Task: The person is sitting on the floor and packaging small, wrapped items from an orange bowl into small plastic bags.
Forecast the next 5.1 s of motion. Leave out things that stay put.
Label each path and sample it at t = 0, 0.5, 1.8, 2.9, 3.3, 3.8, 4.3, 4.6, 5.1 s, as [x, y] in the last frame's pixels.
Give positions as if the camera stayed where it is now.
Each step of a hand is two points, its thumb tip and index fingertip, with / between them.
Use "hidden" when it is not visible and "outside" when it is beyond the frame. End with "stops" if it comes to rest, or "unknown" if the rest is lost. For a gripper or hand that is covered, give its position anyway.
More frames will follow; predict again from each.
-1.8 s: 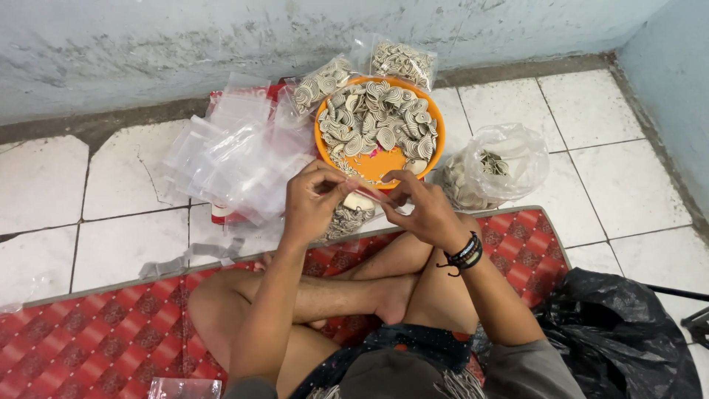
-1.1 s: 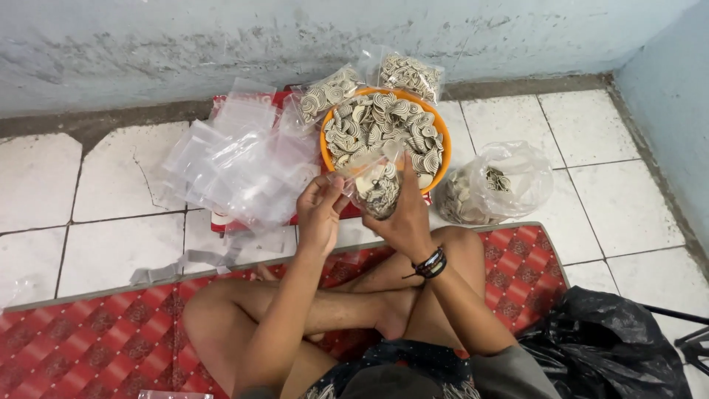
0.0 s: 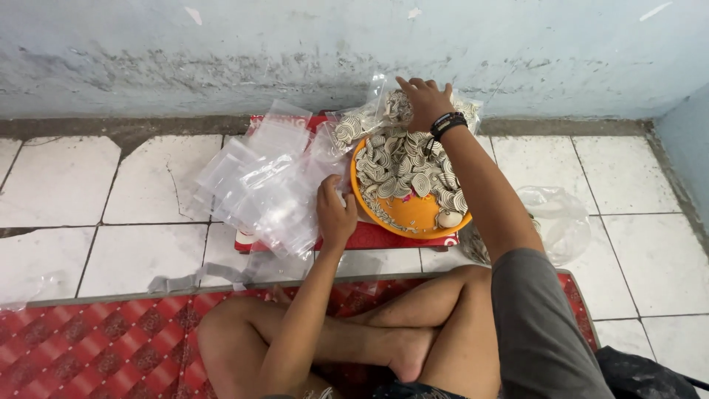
clear bag filled with spiral crackers: [401, 106] [404, 111] [412, 108] [412, 113] [428, 118] stops
small clear zip bag: hidden [359, 280] [359, 280] [359, 280] [359, 280] [359, 280] [359, 280] [352, 281] [433, 234]
left hand: [346, 198]/[341, 176] [348, 191]/[341, 179] [347, 188]/[340, 178] [352, 188]/[337, 175] [347, 187]/[337, 177] [340, 182]/[335, 176] [344, 182]/[338, 174] [346, 181]/[342, 175] [350, 178]/[341, 170]
right hand: [414, 129]/[398, 78] [409, 128]/[403, 91] [415, 110]/[414, 102] [416, 107]/[419, 105] [439, 92]/[443, 83] [373, 289]/[361, 268] [364, 283]/[358, 278] [348, 276]/[344, 276] [461, 215]/[454, 204]

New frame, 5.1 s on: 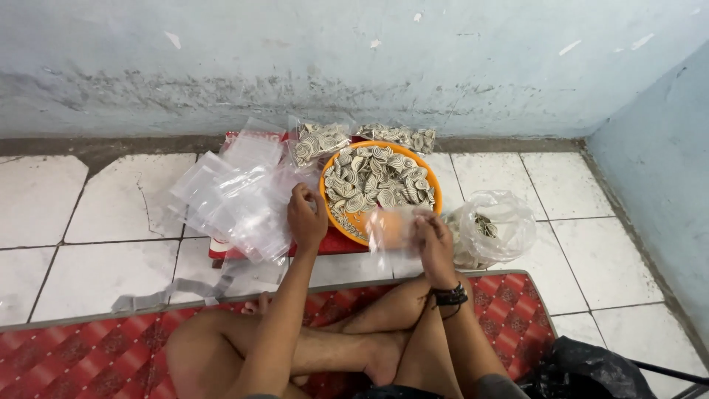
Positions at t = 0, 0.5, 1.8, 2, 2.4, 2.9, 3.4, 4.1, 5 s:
small clear zip bag: [392, 232] [359, 191] [371, 198] [371, 197] [372, 191] [344, 171] [339, 189] [334, 179] [334, 179]
left hand: [317, 193]/[308, 186] [325, 194]/[323, 195] [316, 193]/[312, 188] [318, 191]/[314, 188] [331, 195]/[314, 184] [356, 208]/[303, 176] [349, 209]/[303, 174] [341, 202]/[312, 174] [354, 211]/[316, 174]
right hand: [421, 221]/[414, 212] [382, 203]/[386, 175] [334, 196]/[334, 178] [333, 196]/[335, 174] [354, 187]/[346, 173] [363, 159]/[353, 149] [333, 198]/[329, 198] [335, 204]/[334, 199] [337, 210]/[329, 199]

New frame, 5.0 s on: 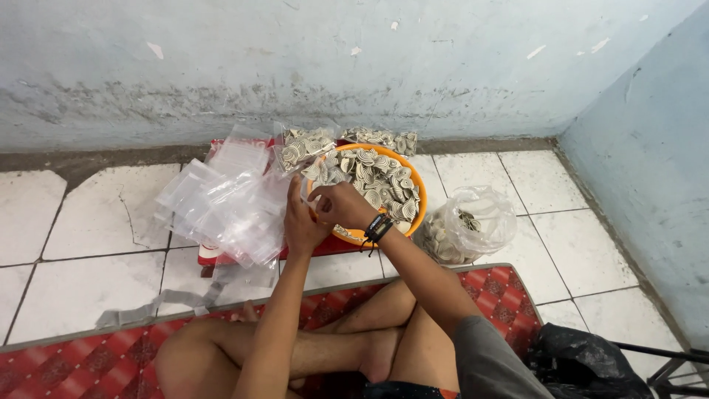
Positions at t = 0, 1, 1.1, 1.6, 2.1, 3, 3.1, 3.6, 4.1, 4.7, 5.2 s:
small clear zip bag: [320, 177] [328, 177] [328, 177] [329, 183] [326, 185] [324, 182] [324, 182] [334, 184] [369, 175] [356, 195] [353, 216]
left hand: [338, 213]/[299, 177] [337, 212]/[298, 178] [335, 210]/[297, 178] [330, 207]/[301, 182] [333, 202]/[300, 180] [323, 207]/[301, 179] [322, 207]/[302, 180] [333, 215]/[305, 182] [300, 192]/[290, 184] [370, 216]/[353, 171] [352, 224]/[351, 197]
right hand: [322, 212]/[313, 201] [321, 213]/[316, 203] [318, 215]/[313, 206] [318, 208]/[313, 207] [321, 209]/[316, 210] [314, 208]/[309, 205] [312, 210]/[310, 206] [320, 214]/[320, 212] [376, 188]/[375, 185] [366, 202]/[358, 193] [354, 228]/[357, 215]

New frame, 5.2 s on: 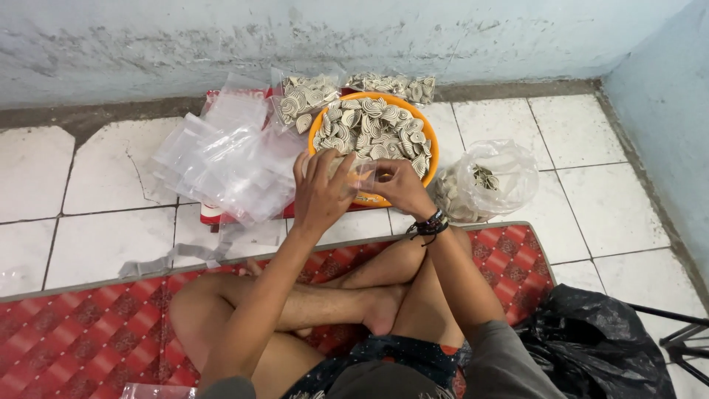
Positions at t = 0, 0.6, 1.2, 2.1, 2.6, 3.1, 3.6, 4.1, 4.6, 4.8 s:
small clear zip bag: [357, 175] [338, 169] [335, 161] stops
left hand: [357, 183]/[355, 154] [337, 191]/[324, 146] [337, 170]/[314, 140] [347, 179]/[313, 146] [345, 176]/[311, 145] [348, 181]/[318, 148] [348, 181]/[320, 146] [348, 181]/[318, 145] stops
right hand: [357, 188]/[362, 174] [347, 178]/[348, 168] [358, 180]/[349, 164] [355, 182]/[349, 175] [353, 189]/[346, 181] [365, 160]/[362, 159] [362, 158]/[359, 134] [360, 164]/[343, 156] [364, 174]/[364, 162] [366, 166]/[365, 162]

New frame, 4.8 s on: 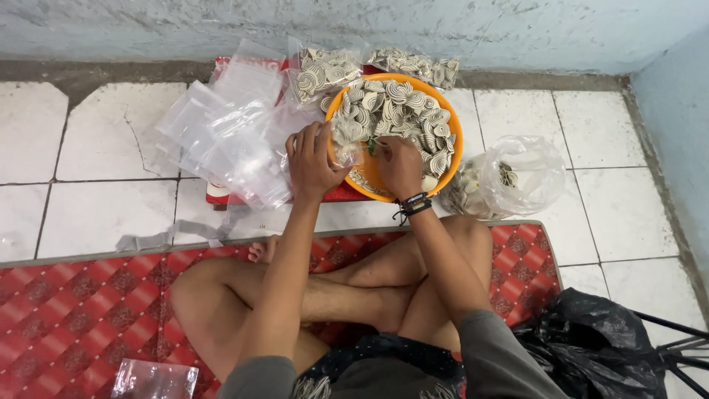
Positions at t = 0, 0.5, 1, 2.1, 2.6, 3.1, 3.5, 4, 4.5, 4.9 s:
left hand: [360, 157]/[331, 122] [355, 152]/[324, 120] [366, 166]/[329, 122] [354, 155]/[332, 120] [344, 152]/[330, 127] [364, 168]/[326, 118] [369, 177]/[337, 120] [367, 174]/[340, 125] [368, 170]/[343, 129] [361, 162]/[328, 124]
right hand: [380, 148]/[379, 143] [386, 149]/[384, 138] [383, 151]/[388, 130] [381, 136]/[380, 128] [388, 138]/[387, 131] [392, 140]/[385, 133] [366, 150]/[359, 140] [366, 153]/[364, 143] [356, 162]/[365, 141] [390, 132]/[393, 119]

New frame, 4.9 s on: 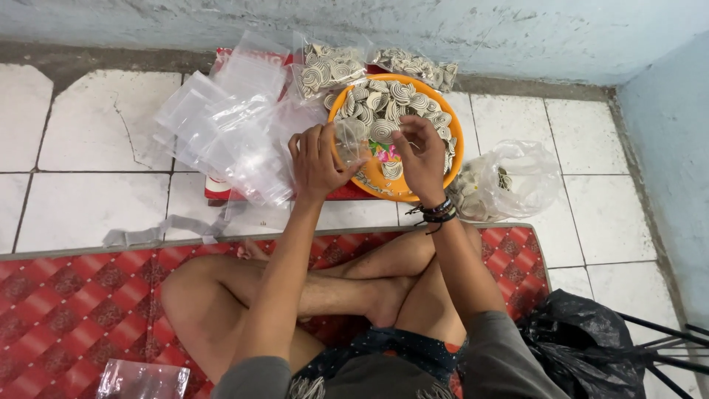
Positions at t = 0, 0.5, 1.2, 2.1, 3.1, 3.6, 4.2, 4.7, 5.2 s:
right hand: [397, 132]/[400, 120] [381, 138]/[375, 132] [367, 163]/[362, 142] [386, 146]/[386, 134] [386, 159]/[386, 145] [372, 159]/[370, 156] [373, 155]/[373, 154] [384, 139]/[385, 130] [358, 134]/[358, 125]

